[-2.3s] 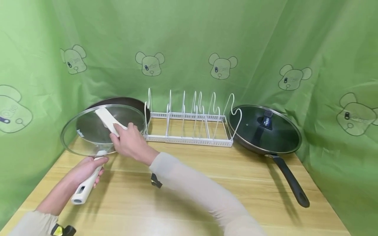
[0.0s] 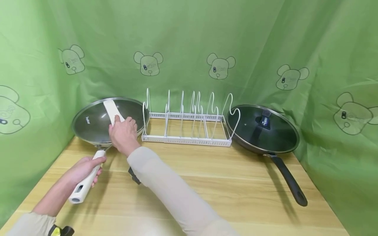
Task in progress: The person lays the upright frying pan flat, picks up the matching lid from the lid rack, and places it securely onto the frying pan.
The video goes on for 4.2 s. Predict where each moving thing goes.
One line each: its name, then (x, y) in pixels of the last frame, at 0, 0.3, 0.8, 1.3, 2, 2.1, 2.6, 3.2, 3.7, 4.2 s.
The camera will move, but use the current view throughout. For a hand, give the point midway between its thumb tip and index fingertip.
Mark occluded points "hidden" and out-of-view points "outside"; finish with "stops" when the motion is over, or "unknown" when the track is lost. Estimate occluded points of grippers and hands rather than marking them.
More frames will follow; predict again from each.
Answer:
left hand: (117, 162) (118, 162) (118, 161) (118, 158) (122, 157) (122, 156) (125, 154) stops
right hand: (124, 120) (126, 120) (126, 120) (126, 119) (133, 120) (133, 121) (135, 120) (137, 123) (150, 127) (173, 134)

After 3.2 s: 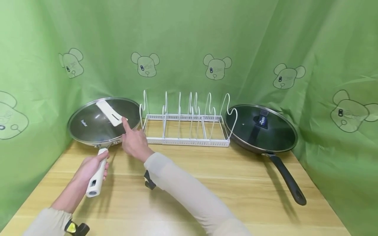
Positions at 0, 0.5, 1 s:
right hand: (134, 125) (147, 128) (170, 135)

